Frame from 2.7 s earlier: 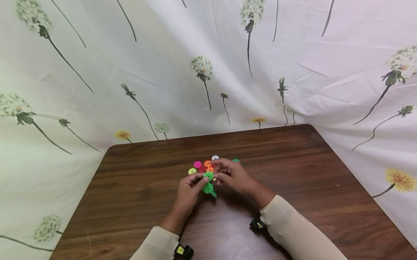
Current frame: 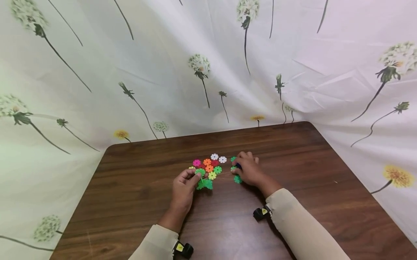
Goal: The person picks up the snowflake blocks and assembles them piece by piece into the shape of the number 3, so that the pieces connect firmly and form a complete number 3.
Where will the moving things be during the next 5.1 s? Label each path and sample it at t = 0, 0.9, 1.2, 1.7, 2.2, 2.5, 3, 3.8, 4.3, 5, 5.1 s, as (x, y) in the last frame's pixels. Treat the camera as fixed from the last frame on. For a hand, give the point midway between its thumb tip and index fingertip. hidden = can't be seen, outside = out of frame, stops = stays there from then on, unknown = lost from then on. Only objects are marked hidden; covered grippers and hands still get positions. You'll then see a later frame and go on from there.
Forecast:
light green snowflake block: (233, 170) (232, 170) (232, 171) (231, 171) (230, 171) (225, 169) (218, 171) (213, 172) (212, 174) stops
right hand: (223, 169) (223, 170) (223, 172) (222, 172) (219, 171) (215, 170) (209, 173) stops

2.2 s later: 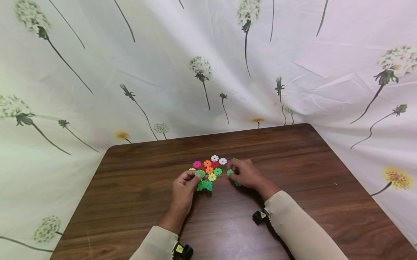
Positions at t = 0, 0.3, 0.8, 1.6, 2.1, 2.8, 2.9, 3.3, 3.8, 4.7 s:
light green snowflake block: (230, 173) (225, 170) (219, 173) (214, 173) (212, 175) (211, 177) (211, 177) (210, 178) (210, 176) (203, 172)
left hand: (192, 174) (192, 175) (194, 175) (197, 177) (198, 178) (198, 179) (198, 179) (199, 179) (202, 176) (195, 171)
right hand: (219, 172) (216, 171) (209, 174) (207, 171) (207, 172) (207, 175) (207, 175) (206, 175) (204, 172) (219, 169)

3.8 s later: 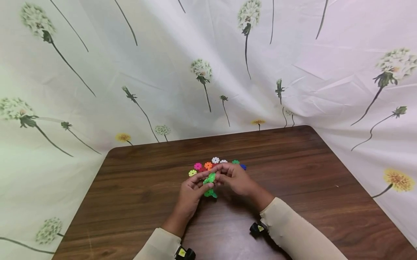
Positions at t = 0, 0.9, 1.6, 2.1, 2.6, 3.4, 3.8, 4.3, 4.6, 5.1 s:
light green snowflake block: (211, 177) (203, 174) (201, 174) (201, 173) (201, 173) (201, 174) (201, 174) (203, 174) (206, 176) (211, 177)
dark green snowflake block: (239, 185) (239, 185) (239, 185) (239, 184) (240, 183) (237, 179) (233, 173) (231, 169) (229, 170) (226, 170)
left hand: (203, 178) (196, 173) (194, 171) (194, 172) (194, 171) (194, 172) (195, 172) (196, 172) (198, 174) (202, 176)
right hand: (205, 173) (220, 171) (228, 175) (229, 181) (231, 184) (228, 180) (224, 172) (220, 169) (219, 168) (217, 169)

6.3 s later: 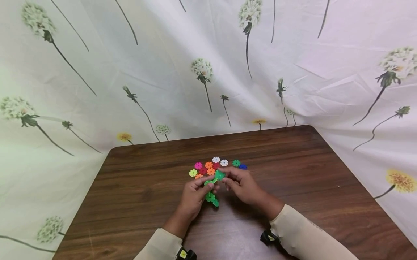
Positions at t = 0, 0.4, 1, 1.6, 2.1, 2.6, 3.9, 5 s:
green snowflake block assembly: (210, 194) (211, 195) (213, 194) (206, 189) (203, 190) stops
dark green snowflake block: (220, 175) (219, 177) (218, 176) (205, 176) (201, 177) stops
left hand: (206, 179) (206, 181) (206, 180) (194, 174) (191, 174) stops
right hand: (211, 174) (210, 176) (210, 175) (216, 172) (217, 169) (213, 170) (210, 173) (214, 176)

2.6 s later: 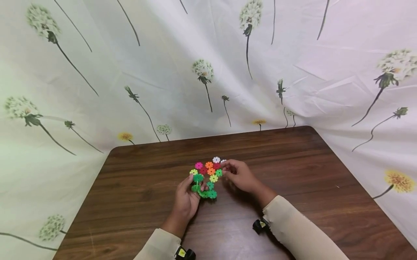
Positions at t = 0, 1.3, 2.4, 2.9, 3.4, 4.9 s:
right hand: (213, 170) (211, 172) (214, 175) (214, 177) (210, 175) (203, 173)

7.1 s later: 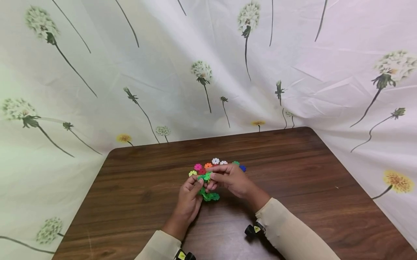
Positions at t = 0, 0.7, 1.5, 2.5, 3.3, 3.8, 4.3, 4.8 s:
light green snowflake block: (207, 177) (199, 173) (200, 174) (200, 176) (199, 176) (201, 177) (202, 178) (204, 178)
dark green snowflake block: (209, 186) (209, 186) (209, 186) (209, 187) (212, 185) (213, 178) (214, 177) (213, 175)
left hand: (195, 178) (189, 172) (191, 173) (191, 174) (192, 174) (193, 177) stops
right hand: (200, 173) (204, 179) (203, 183) (197, 186) (202, 186) (203, 177) (206, 175) (204, 173)

